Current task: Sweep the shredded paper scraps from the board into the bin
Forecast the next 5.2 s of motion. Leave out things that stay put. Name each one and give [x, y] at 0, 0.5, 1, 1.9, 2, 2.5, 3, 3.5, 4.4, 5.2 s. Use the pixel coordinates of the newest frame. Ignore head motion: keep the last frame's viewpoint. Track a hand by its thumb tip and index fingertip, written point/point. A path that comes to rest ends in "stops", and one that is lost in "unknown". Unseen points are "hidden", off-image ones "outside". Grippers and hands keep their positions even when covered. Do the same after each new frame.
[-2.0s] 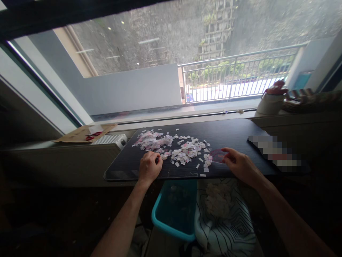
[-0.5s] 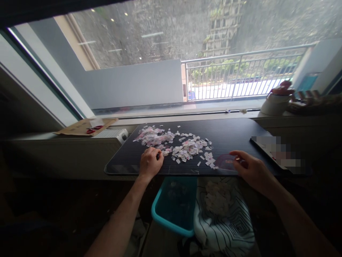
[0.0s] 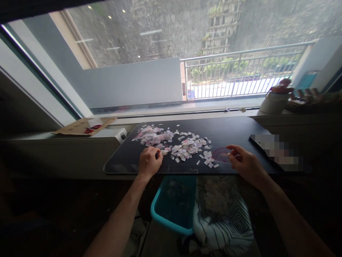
translucent pink protractor: [221, 156] [214, 156] [211, 160] [206, 160] [204, 160] [209, 159] [208, 161] [196, 167] [224, 156] [218, 151]
right hand: [228, 156]/[225, 149] [221, 156]/[217, 150] [216, 159]/[212, 154] [211, 159]/[208, 153] [212, 158]/[209, 151] [216, 159]/[212, 151] [214, 160]/[210, 153] [205, 165]/[200, 158] [231, 155]/[228, 148] [224, 152]/[221, 145]

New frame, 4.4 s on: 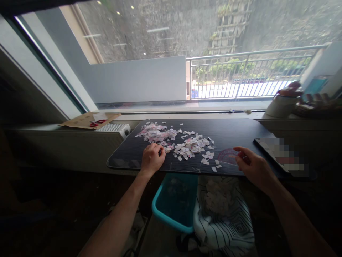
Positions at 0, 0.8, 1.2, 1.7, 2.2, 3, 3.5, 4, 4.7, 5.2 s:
translucent pink protractor: [227, 157] [221, 151] [215, 154] [209, 157] [207, 159] [207, 160] [203, 162] [207, 160] stops
right hand: [234, 157]/[231, 149] [227, 153]/[224, 146] [221, 154]/[218, 148] [215, 156]/[213, 150] [214, 157]/[210, 151] [211, 159]/[208, 152] stops

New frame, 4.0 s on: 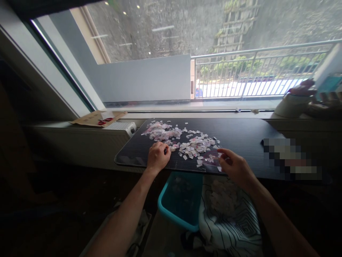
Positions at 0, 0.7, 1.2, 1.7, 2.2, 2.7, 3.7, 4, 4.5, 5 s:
translucent pink protractor: [213, 159] [209, 156] [211, 158] [209, 159] [216, 156] [215, 156] [214, 155] [205, 161] [207, 157] [231, 157]
left hand: [168, 149]/[169, 150] [168, 149]/[168, 149] [168, 149]/[168, 150] [168, 149]/[168, 150] [195, 166]/[195, 166] [195, 165]/[194, 164] [193, 155]/[192, 160] [183, 162]/[181, 163] [165, 144]/[167, 144] [167, 149]/[168, 149]
right hand: [220, 158]/[216, 151] [217, 157]/[213, 150] [217, 158]/[214, 151] [214, 159]/[211, 151] [222, 155]/[220, 149] [222, 155]/[220, 149] [223, 156]/[220, 149] [211, 161]/[208, 154] [215, 158]/[211, 151] [235, 157]/[233, 150]

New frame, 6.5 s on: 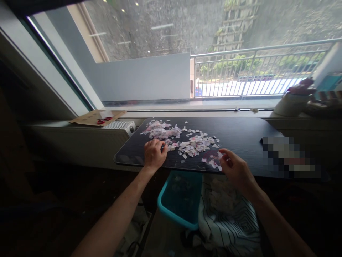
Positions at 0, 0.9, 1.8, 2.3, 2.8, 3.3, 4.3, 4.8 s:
translucent pink protractor: [214, 159] [233, 154] [233, 162] [231, 169] [229, 171] [227, 171] [225, 153] [217, 154]
right hand: [222, 159]/[219, 151] [241, 155]/[239, 148] [242, 164]/[241, 162] [242, 170]/[240, 169] [242, 172]/[240, 171] [238, 173]/[236, 171] [235, 155]/[232, 153] [226, 157]/[223, 154]

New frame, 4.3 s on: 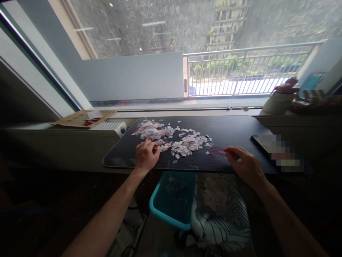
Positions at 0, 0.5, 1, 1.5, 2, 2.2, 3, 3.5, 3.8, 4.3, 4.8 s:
translucent pink protractor: [217, 151] [209, 153] [211, 151] [206, 156] [185, 159] [186, 160] [195, 166] [199, 165] [195, 167] [202, 148] [217, 149]
right hand: [226, 153]/[224, 151] [218, 156]/[215, 153] [220, 153]/[217, 150] [213, 159]/[210, 157] [193, 160]/[189, 158] [192, 160]/[188, 159] [207, 168]/[204, 166] [207, 169]/[206, 167] [205, 172]/[203, 171] [212, 148]/[208, 147] [225, 151]/[221, 148]

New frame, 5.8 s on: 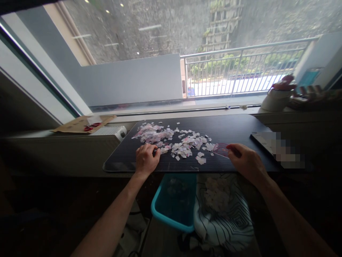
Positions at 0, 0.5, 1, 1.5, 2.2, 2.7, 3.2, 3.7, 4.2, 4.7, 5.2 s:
translucent pink protractor: [222, 150] [212, 156] [218, 150] [215, 152] [217, 147] [217, 148] [216, 149] [220, 145] [224, 146] [221, 148] [229, 150]
right hand: [229, 151]/[226, 148] [223, 157]/[218, 153] [224, 151]/[221, 148] [223, 154]/[219, 149] [225, 148]/[222, 146] [223, 149]/[220, 147] [223, 148]/[220, 147] [226, 144]/[224, 142] [229, 145]/[226, 144] [228, 147]/[225, 145] [238, 149]/[235, 147]

